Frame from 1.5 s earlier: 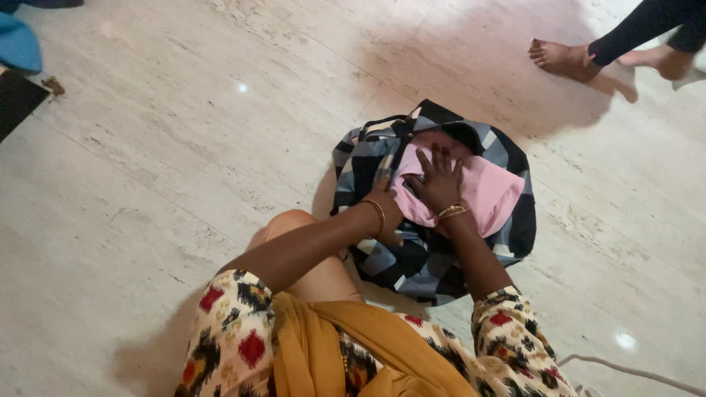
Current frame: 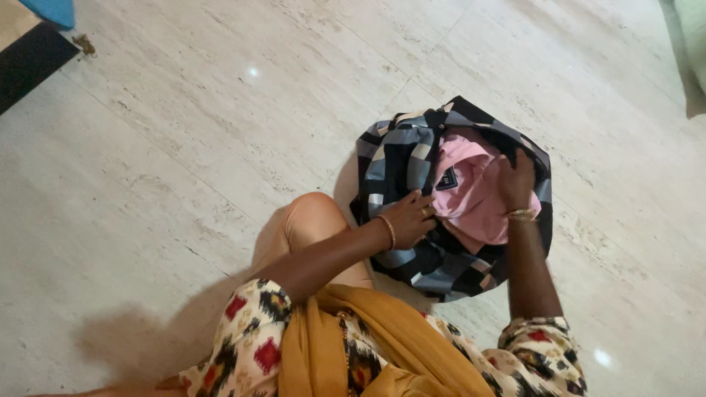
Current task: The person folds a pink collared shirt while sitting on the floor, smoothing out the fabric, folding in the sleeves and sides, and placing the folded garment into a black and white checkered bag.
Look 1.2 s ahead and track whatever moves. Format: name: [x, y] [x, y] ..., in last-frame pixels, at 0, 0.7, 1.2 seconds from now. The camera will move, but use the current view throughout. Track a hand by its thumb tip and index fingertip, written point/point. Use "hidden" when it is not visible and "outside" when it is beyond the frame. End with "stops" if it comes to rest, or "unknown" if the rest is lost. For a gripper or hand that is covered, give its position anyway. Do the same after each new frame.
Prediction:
pink collared shirt: [480, 190] [470, 187] [481, 175]
left hand: [421, 238]/[435, 222] [410, 204]/[409, 202] [444, 196]/[450, 184]
right hand: [498, 157]/[515, 147] [454, 173]/[472, 157] [455, 173]/[474, 145]

